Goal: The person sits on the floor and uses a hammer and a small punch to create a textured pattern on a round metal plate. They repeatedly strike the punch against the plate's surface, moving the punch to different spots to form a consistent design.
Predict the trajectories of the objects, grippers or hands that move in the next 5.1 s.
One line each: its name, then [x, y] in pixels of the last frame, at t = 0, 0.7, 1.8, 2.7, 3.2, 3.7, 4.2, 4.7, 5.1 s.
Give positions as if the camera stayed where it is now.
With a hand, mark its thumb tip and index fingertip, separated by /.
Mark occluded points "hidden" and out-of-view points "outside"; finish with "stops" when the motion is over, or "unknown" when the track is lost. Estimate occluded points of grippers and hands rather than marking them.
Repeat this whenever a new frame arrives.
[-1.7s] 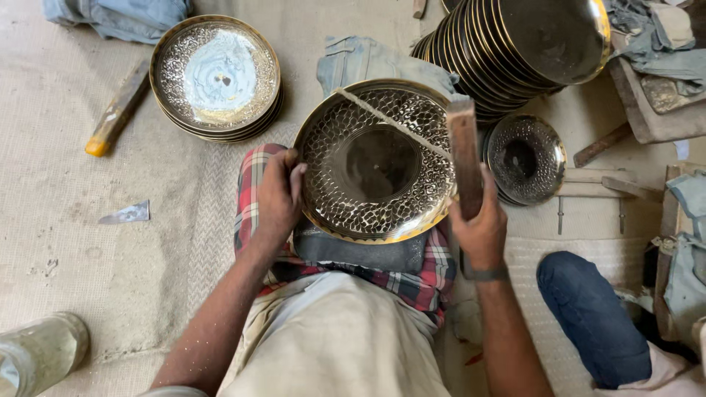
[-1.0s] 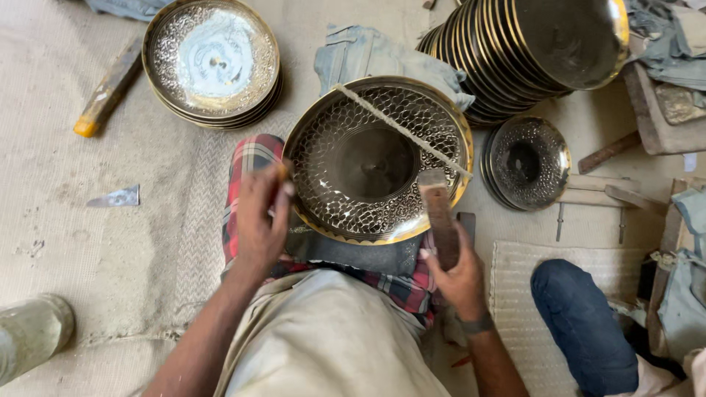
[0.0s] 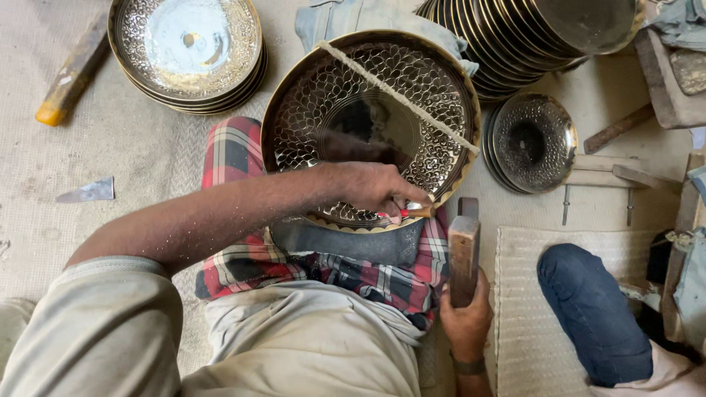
wooden bar hammer: [463, 265] [496, 264] [485, 266] [470, 262] [447, 270] [465, 265] [453, 268] [472, 274] [451, 268]
small punch with red band: [411, 213] [413, 215] [412, 219] [404, 218] [403, 234] [404, 225] stops
left hand: [398, 222]/[433, 204] [400, 222]/[433, 207] [397, 224]/[433, 212] [392, 226]/[428, 213] [389, 237]/[426, 233] [390, 234]/[424, 221] stops
right hand: [448, 289]/[482, 270] [466, 291]/[490, 265] [459, 290]/[489, 273] [452, 291]/[480, 272] [448, 290]/[466, 281] [447, 294]/[476, 276] [456, 297]/[481, 278] [452, 298]/[480, 284] [443, 302]/[469, 279]

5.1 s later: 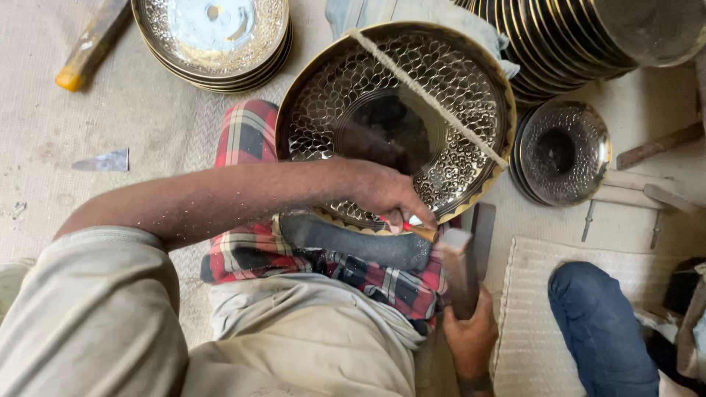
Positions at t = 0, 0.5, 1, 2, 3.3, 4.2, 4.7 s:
wooden bar hammer: [461, 276] [480, 238] [519, 153] [466, 209] [473, 191] [475, 203] [500, 200]
small punch with red band: [416, 229] [371, 179] [373, 182] [370, 188] [383, 188] stops
left hand: [403, 233]/[442, 226] [383, 196]/[374, 172] [381, 196]/[376, 172] [379, 195]/[378, 173] [386, 208]/[390, 174] stops
right hand: [450, 309]/[479, 288] [465, 277]/[496, 247] [480, 228]/[495, 180] [496, 231]/[489, 184] [489, 235]/[504, 188] [495, 247]/[514, 199] [497, 248]/[517, 204]

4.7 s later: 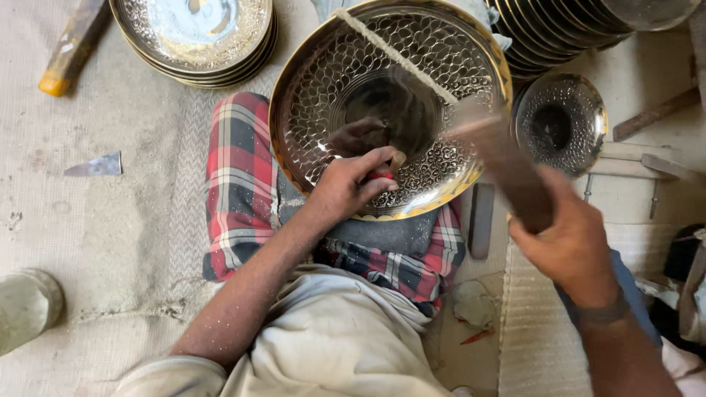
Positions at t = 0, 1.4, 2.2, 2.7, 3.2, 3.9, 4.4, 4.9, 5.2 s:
wooden bar hammer: [510, 171] [490, 206] [513, 204] [503, 215] [492, 237] [505, 237] [504, 238] [485, 240] [465, 244]
small punch with red band: [389, 167] [407, 178] [405, 184] [405, 176] [404, 194] [405, 195] [403, 197] [404, 202] [400, 193]
left hand: [393, 188]/[395, 151] [397, 195]/[416, 161] [396, 198]/[416, 165] [399, 197]/[421, 164] [391, 206]/[419, 180] [391, 203]/[423, 185] [390, 204]/[421, 186] [387, 209]/[422, 192] [390, 197]/[425, 182]
right hand: [506, 222]/[528, 174] [492, 243]/[517, 204] [501, 254]/[519, 210] [466, 259]/[487, 231] [464, 264]/[493, 238] [468, 272]/[494, 246] [467, 272]/[492, 239] [468, 269]/[484, 259] [445, 277]/[468, 256]

